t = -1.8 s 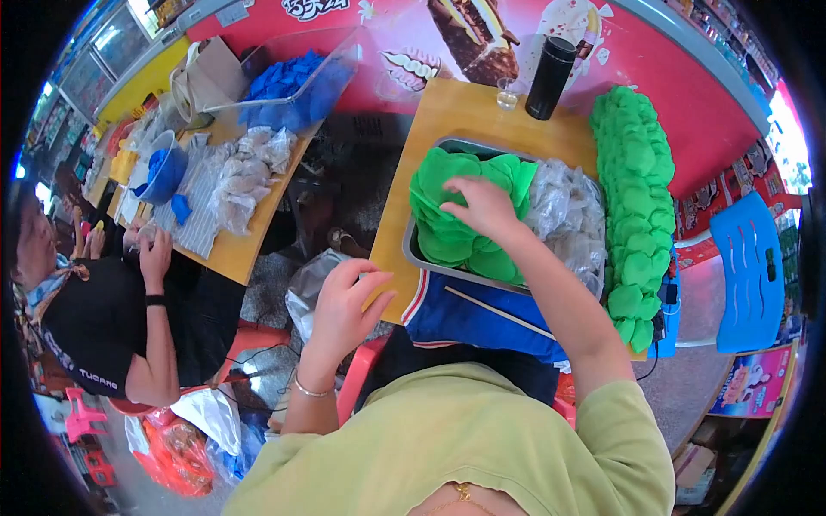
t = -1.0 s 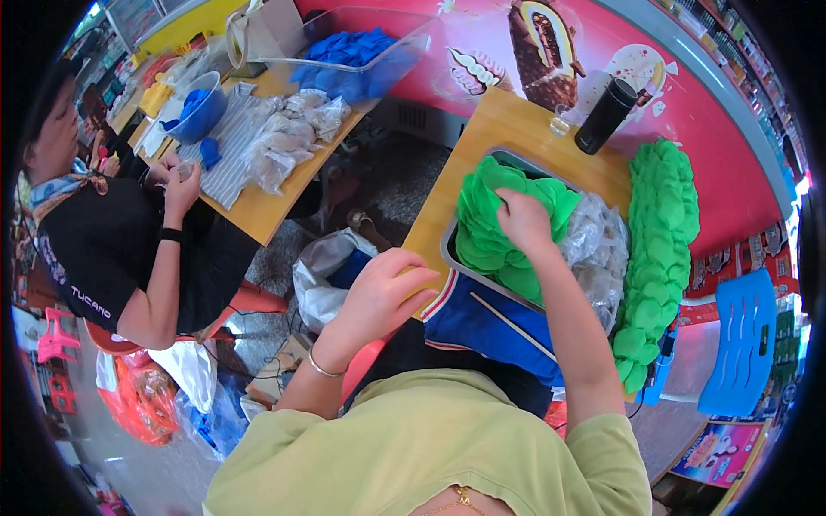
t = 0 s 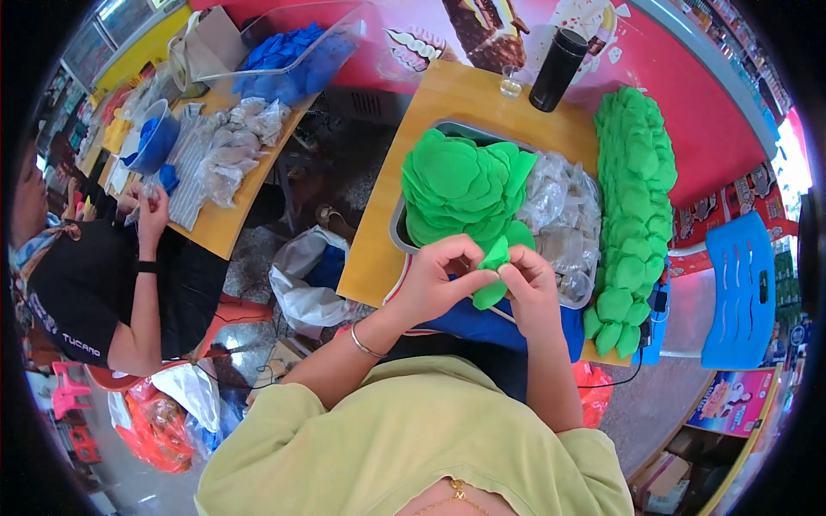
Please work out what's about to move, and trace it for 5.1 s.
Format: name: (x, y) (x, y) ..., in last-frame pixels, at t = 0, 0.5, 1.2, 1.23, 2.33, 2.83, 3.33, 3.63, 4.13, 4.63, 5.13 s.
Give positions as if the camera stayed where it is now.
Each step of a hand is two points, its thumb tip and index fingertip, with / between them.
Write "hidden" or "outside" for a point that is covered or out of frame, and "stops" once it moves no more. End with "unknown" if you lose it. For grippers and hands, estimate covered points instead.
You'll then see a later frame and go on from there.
green fabric pouch: (492, 273) (488, 264) (471, 289) (471, 289) (484, 254) (479, 272) (470, 274) (474, 275) (449, 247) (460, 235) (468, 220)
left hand: (494, 277)/(482, 267) (488, 264)/(479, 251) (482, 272)/(474, 263) (481, 271)/(474, 263) (476, 276)/(473, 265) (475, 287)/(465, 281) (467, 287)/(459, 276) (470, 295)/(466, 283) (446, 258)/(442, 247) (450, 251)/(445, 246) (467, 236)/(464, 232)
right hand: (500, 264)/(500, 262) (497, 261)/(500, 242) (489, 274)/(488, 241) (490, 273)/(489, 240) (496, 272)/(499, 258) (493, 288)/(497, 277) (482, 296)/(491, 278) (486, 289)/(491, 271) (458, 271)/(457, 259) (466, 258)/(468, 246) (478, 234)/(485, 228)

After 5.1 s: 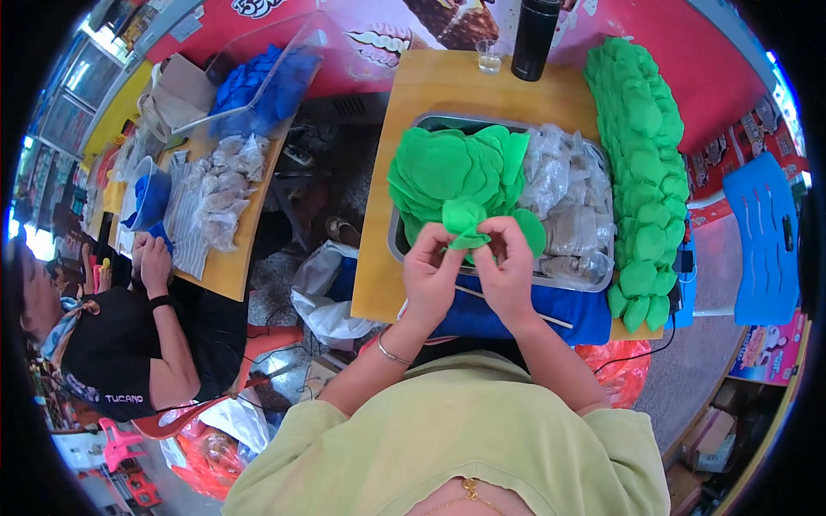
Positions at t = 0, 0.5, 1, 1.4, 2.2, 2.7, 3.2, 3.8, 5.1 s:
green fabric pouch: (465, 223) (465, 231) (456, 216) (476, 227) (475, 231) (477, 247) (482, 267) (477, 270) (479, 290)
left hand: (466, 240)/(462, 237) (474, 253)/(480, 234) (452, 223)/(446, 217) (485, 248)/(478, 242) (476, 240)/(476, 238) (483, 262)/(476, 255) (482, 275)/(484, 271) (460, 262)/(476, 260) (480, 296)/(484, 289)
right hand: (478, 236)/(484, 228) (483, 236)/(486, 226) (467, 238)/(472, 233) (494, 218)/(496, 207) (497, 232)/(497, 223) (502, 243)/(495, 235) (499, 241)/(494, 231) (498, 253)/(501, 247) (502, 267)/(503, 275)

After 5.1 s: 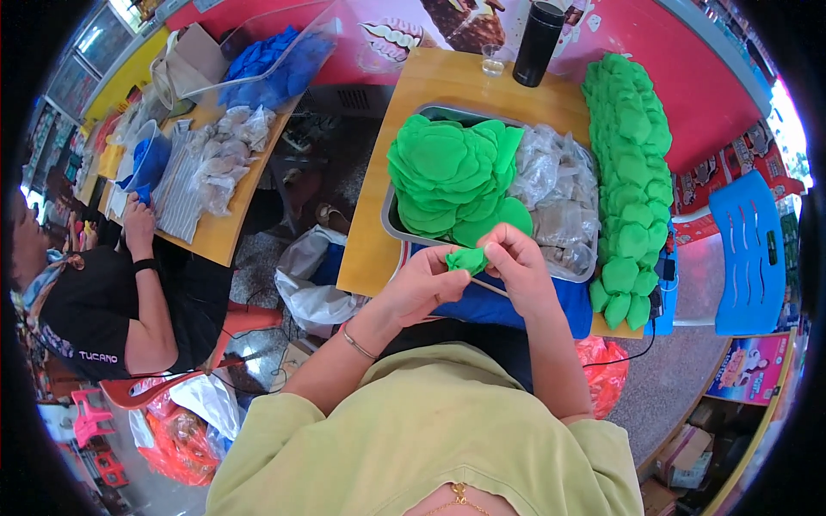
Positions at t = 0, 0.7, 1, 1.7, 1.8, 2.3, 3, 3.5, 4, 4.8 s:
green fabric pouch: (467, 261) (479, 257) (464, 251) (462, 249) (463, 250) (465, 246) (476, 253) (474, 243) (473, 229) (493, 255)
left hand: (468, 265)/(473, 261) (469, 254)/(488, 244) (444, 238)/(471, 238) (464, 247)/(470, 237) (463, 245)/(465, 237) (462, 238)/(458, 228) (470, 232)/(472, 231) (464, 234)/(465, 239) (445, 213)/(453, 222) (486, 242)/(490, 241)
right hand: (491, 241)/(491, 250) (488, 221)/(493, 224) (484, 225)/(488, 223) (489, 242)/(485, 236) (486, 244)/(484, 238) (472, 264)/(473, 257) (488, 246)/(493, 237) (486, 234)/(491, 224) (496, 233)/(502, 224) (509, 239)/(516, 237)

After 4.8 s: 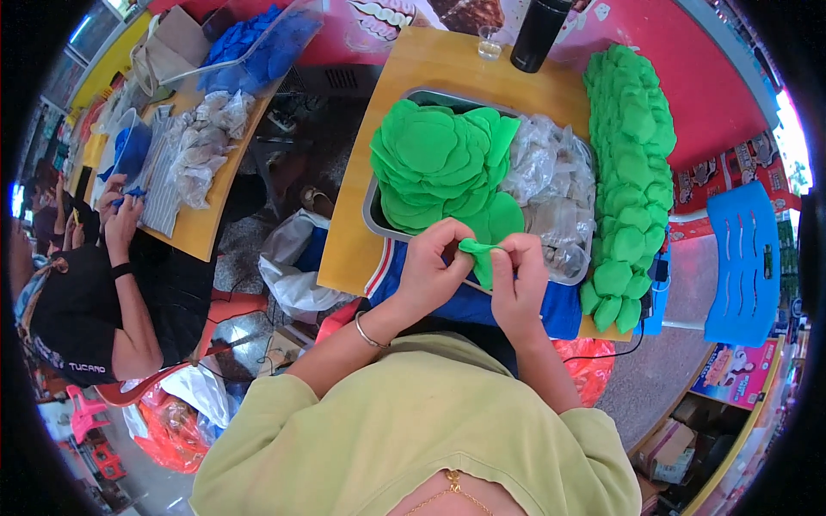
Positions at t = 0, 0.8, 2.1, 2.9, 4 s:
green fabric pouch: (480, 259) (496, 255) (488, 296) (497, 284) (445, 250)
left hand: (473, 244)/(478, 243) (477, 254)/(483, 238) (468, 283)/(472, 270) (460, 262)/(452, 214) (446, 243)/(444, 222)
right hand: (497, 244)/(506, 242) (516, 254)/(521, 241) (510, 295)/(510, 286) (517, 279)/(519, 273) (496, 295)/(499, 281)

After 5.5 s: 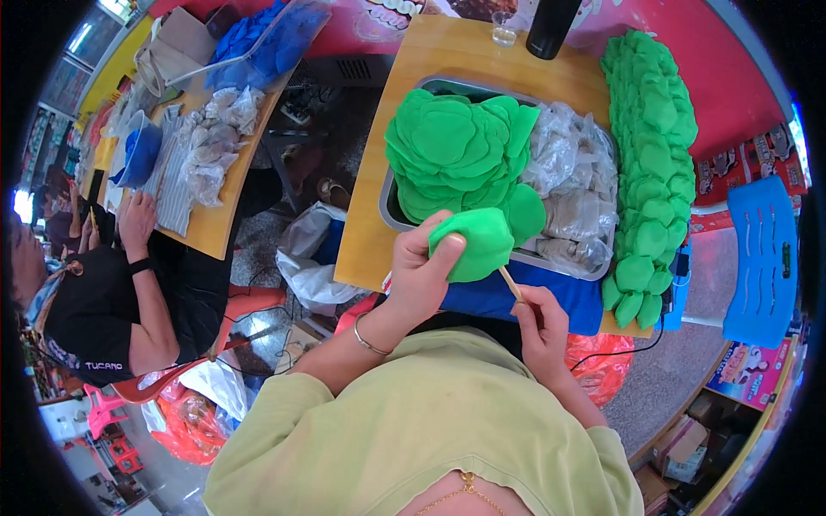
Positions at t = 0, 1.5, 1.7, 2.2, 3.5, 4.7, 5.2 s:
green fabric pouch: (474, 244) (481, 261) (475, 244) (487, 264) (471, 284) (464, 261) (452, 250)
left hand: (461, 233)/(478, 235) (478, 255)/(489, 248) (457, 221)/(480, 199) (466, 245)/(471, 240) (484, 279)/(495, 257) (428, 212)/(463, 215) (416, 199)/(447, 199)
right hand: (524, 300)/(519, 284) (521, 298)/(520, 282) (521, 298)/(520, 283) (514, 306)/(508, 292) (521, 300)/(517, 284) (510, 312)/(509, 300) (511, 308)/(511, 296)

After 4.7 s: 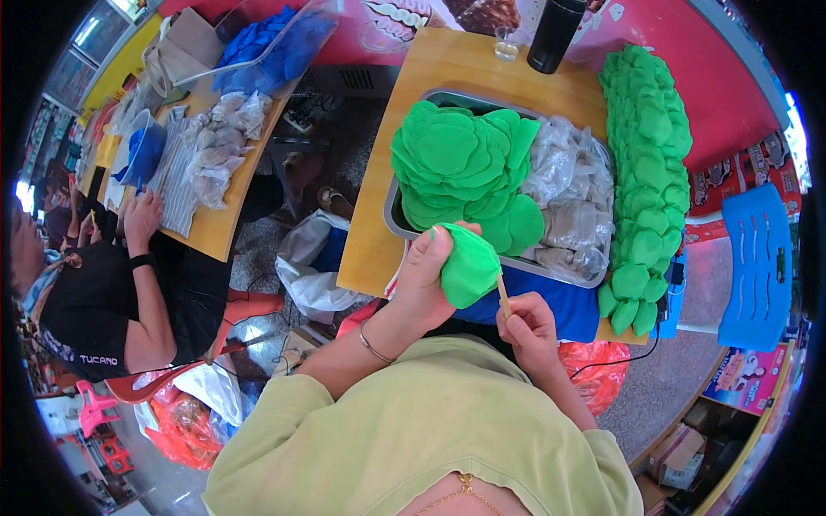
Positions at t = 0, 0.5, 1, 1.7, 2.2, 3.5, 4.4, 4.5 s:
green fabric pouch: (467, 266) (455, 256) (418, 231) (433, 264) (427, 309) (454, 311) (439, 308) (443, 302)
thin wooden stick: (503, 297) (499, 294) (494, 281) (512, 300) stops
clear plastic bag of beige filling: (576, 226) (576, 226) (576, 226) (578, 225) (563, 248) (494, 253) (462, 246) (465, 243)
left hand: (434, 219)/(467, 223) (422, 206)/(451, 207) (400, 205)/(418, 203) (426, 251)/(433, 242) (461, 254)/(479, 248) (490, 279)/(488, 220) (462, 264)/(480, 245) (464, 251)/(475, 249)
right hand: (510, 317)/(509, 305) (511, 314)/(510, 302) (529, 302)/(519, 286) (567, 223)/(574, 200) (576, 228)/(573, 224) (520, 201)/(526, 183) (491, 209)/(493, 197) (495, 208)/(498, 196)

